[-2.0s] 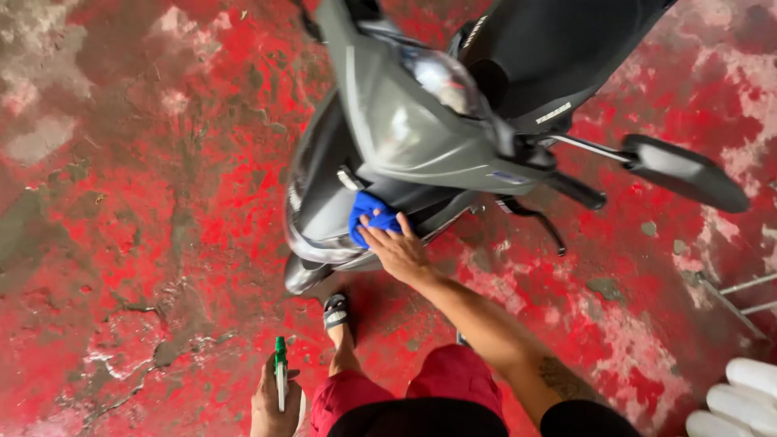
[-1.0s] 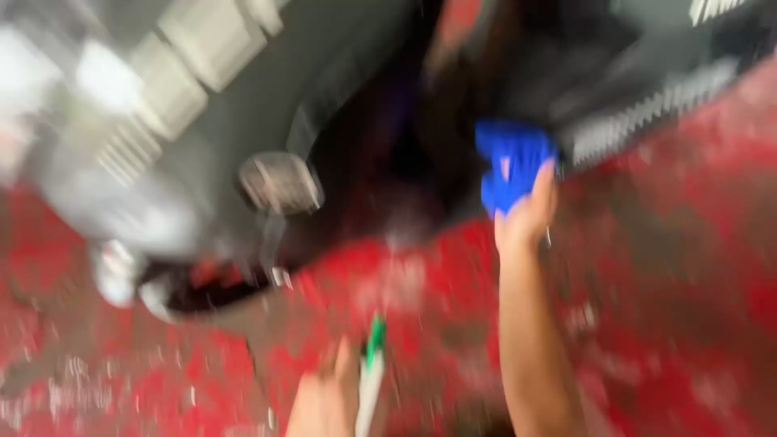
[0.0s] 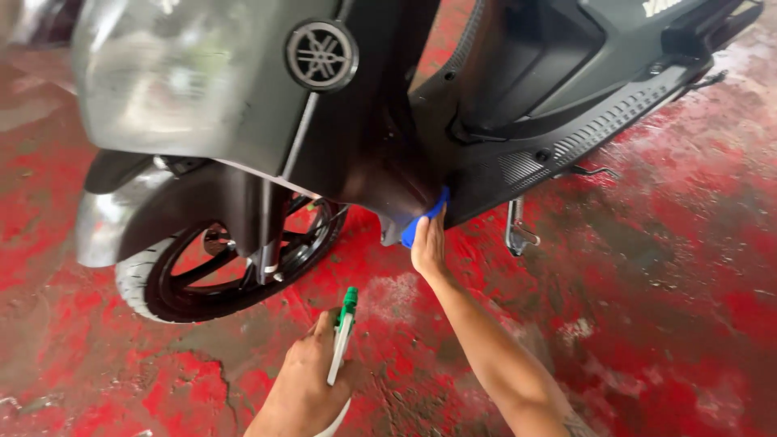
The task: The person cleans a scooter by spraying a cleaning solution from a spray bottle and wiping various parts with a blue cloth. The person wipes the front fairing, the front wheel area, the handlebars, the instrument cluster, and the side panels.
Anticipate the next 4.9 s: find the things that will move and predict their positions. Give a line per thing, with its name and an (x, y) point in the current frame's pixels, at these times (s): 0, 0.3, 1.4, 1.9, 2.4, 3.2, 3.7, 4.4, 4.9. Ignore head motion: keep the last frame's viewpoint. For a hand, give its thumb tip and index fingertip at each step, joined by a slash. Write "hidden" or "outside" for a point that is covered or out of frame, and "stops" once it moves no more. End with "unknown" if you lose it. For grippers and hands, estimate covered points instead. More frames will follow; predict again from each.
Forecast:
blue cloth: (424, 218) (423, 161) (384, 144) (335, 92) (374, 58) (337, 73) (312, 83) (351, 170) (390, 202)
white spray bottle with green nozzle: (340, 352) (331, 343) (347, 337) (348, 350) (356, 384) (390, 399) (332, 402) (360, 403) (330, 339)
left hand: (350, 366)/(347, 324) (341, 353)/(342, 317) (357, 343)/(352, 321) (354, 367)/(357, 334) (367, 411)/(363, 340) outside/(388, 362) outside/(333, 367) (345, 410)/(367, 371) (324, 373)/(327, 319)
right hand: (426, 215)/(438, 200) (407, 174)/(433, 138) (339, 168)/(386, 119) (307, 146)/(295, 100) (296, 44)/(327, 46) unknown

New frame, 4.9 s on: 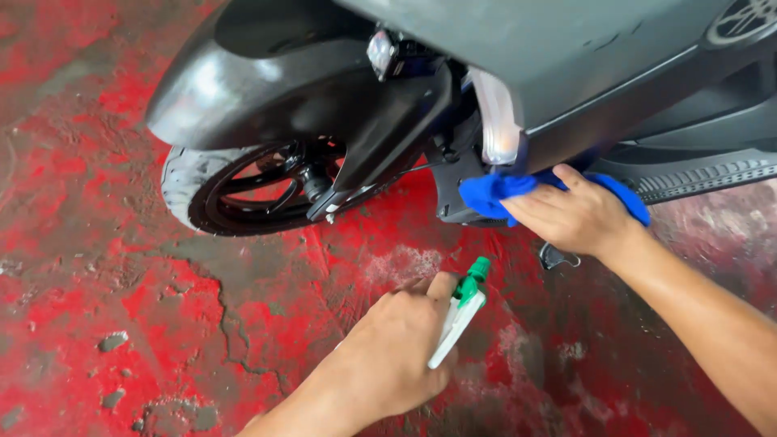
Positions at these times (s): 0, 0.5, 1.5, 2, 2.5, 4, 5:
blue cloth: (534, 194) (681, 207) (531, 207) (478, 211) (441, 214) (617, 142) (579, 148)
white spray bottle with green nozzle: (452, 325) (437, 280) (364, 326) (357, 320) (394, 357) (343, 341) (362, 347)
left hand: (439, 361)/(451, 302) (430, 294)/(425, 279) (374, 339)/(376, 318) (362, 339)/(376, 297) (383, 392)/(397, 322) (351, 353)/(369, 306) (373, 347)/(387, 311)
right hand: (531, 204)/(508, 195) (759, 211)/(742, 231) (448, 200)/(518, 182) (477, 207)/(461, 196) (433, 226)/(430, 206) (610, 158)/(629, 131) (580, 154)/(615, 126)

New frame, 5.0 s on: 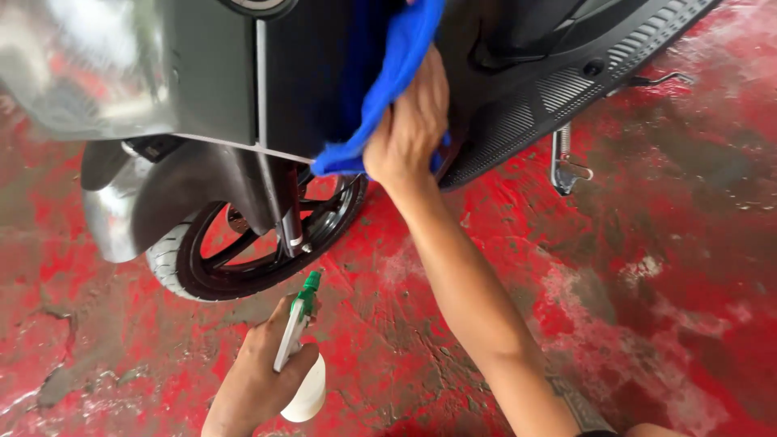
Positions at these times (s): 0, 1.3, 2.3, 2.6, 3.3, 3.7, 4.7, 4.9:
blue cloth: (388, 91) (349, 223) (328, 219) (367, 197) (372, 178) (337, 211) (378, 173) (399, 158)
white spray bottle with green nozzle: (297, 350) (254, 372) (275, 349) (266, 349) (273, 342) (289, 342) (298, 344) (293, 352)
left hand: (306, 346)/(319, 311) (265, 375)/(277, 336) (283, 356)/(296, 320) (278, 356)/(290, 308) (284, 356)/(287, 312) (296, 362)/(302, 323) (297, 366)/(308, 319) (290, 377)/(301, 327)
right hand: (389, 97)/(412, 49) (354, 201)/(359, 221) (314, 203)/(317, 217) (348, 207)/(352, 198) (356, 182)/(363, 180) (323, 222)/(330, 218) (373, 167)/(374, 173) (384, 159)/(388, 165)

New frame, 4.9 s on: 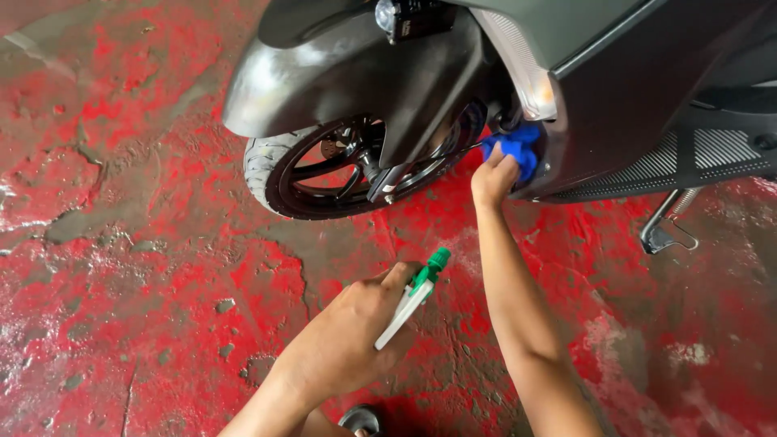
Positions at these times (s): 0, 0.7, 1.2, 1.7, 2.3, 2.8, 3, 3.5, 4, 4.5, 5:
blue cloth: (512, 149) (512, 102) (519, 113) (380, 194) (374, 207) (388, 189) (407, 211) (379, 168) (367, 207) (397, 173) (399, 179)
white spray bottle with green nozzle: (406, 310) (410, 314) (409, 320) (364, 309) (365, 307) (336, 310) (336, 314) (295, 318) (234, 318) (257, 301) (280, 293)
left hand: (396, 335)/(421, 287) (396, 343)/(413, 300) (393, 347)/(413, 304) (368, 339)/(386, 294) (368, 330)/(385, 286) (339, 332)/(358, 288) (340, 340)/(357, 291) (297, 343)/(309, 293) (233, 342)/(248, 286) (245, 347)/(254, 294) (273, 335)/(279, 289)
right hand: (498, 144)/(495, 151) (519, 81)/(538, 66) (529, 92)/(525, 67) (378, 195)/(385, 187) (378, 203)/(396, 174) (379, 183)/(398, 177) (412, 209)/(407, 199) (377, 183)/(386, 155) (352, 234)/(356, 236) (412, 179)/(410, 185) (398, 163)/(393, 163)

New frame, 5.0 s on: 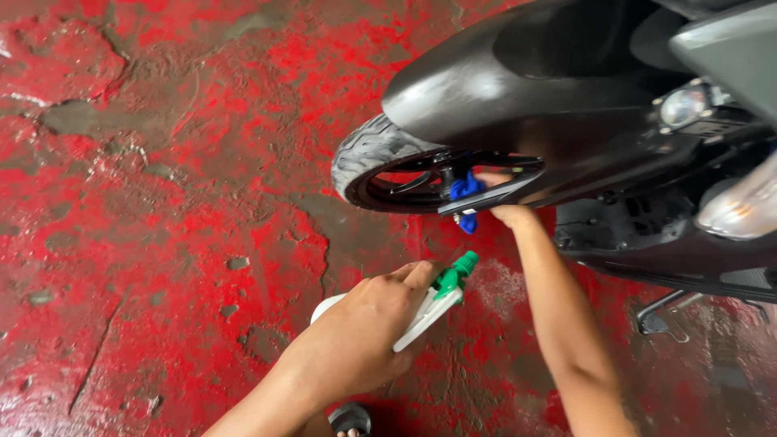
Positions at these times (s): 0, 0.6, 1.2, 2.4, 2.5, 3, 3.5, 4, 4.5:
blue cloth: (465, 198) (453, 183) (464, 187) (441, 180) (441, 180) (508, 246) (460, 172) (449, 227) (463, 226)
white spray bottle with green nozzle: (419, 311) (389, 236) (388, 240) (409, 239) (410, 239) (401, 241) (437, 242) (434, 237) (457, 244)
left hand: (401, 351)/(422, 308) (389, 264)/(398, 207) (387, 267)/(393, 213) (405, 266)/(414, 205) (408, 266)/(417, 210) (402, 266)/(408, 210) (427, 266)/(437, 225) (431, 258)/(451, 226) (454, 263)/(465, 249)
right hand: (470, 182)/(466, 181) (435, 200)/(437, 195) (448, 214)/(453, 200) (451, 175)/(458, 163) (440, 189)/(446, 171) (509, 235)/(525, 226) (452, 182)/(461, 176) (461, 201)/(456, 200) (468, 210)/(473, 205)

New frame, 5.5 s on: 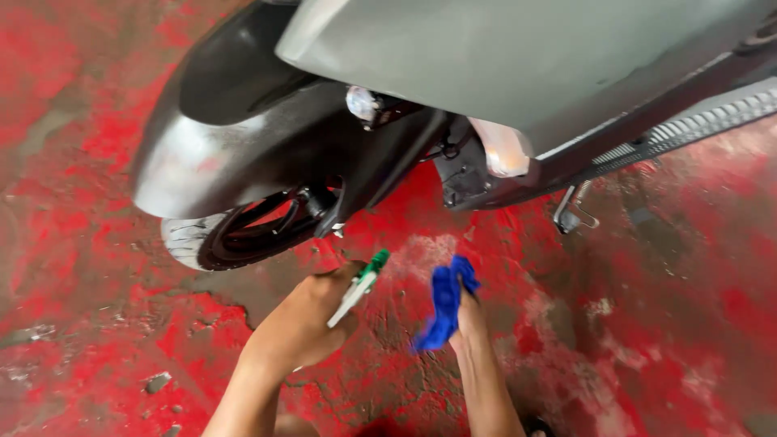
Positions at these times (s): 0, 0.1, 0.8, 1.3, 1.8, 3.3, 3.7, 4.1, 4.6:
blue cloth: (446, 303) (468, 310) (442, 111) (485, 81) (473, 116) (666, 190) (702, 228) outside outside
white spray bottle with green nozzle: (352, 296) (381, 291) (230, 378) (251, 374) (266, 356) (469, 315) (691, 348) outside outside
left hand: (344, 318)/(367, 277) (366, 322)/(392, 275) (247, 388)/(262, 329) (268, 384)/(278, 322) (279, 368)/(289, 313) (474, 329)/(497, 279) (694, 347)/(678, 271) outside outside
right hand: (455, 272)/(454, 264) (478, 280)/(474, 279) (422, 126)/(422, 122) (437, 102)/(437, 96) (407, 144)/(408, 133) (704, 208)/(696, 183) (774, 212)/(731, 194) outside outside

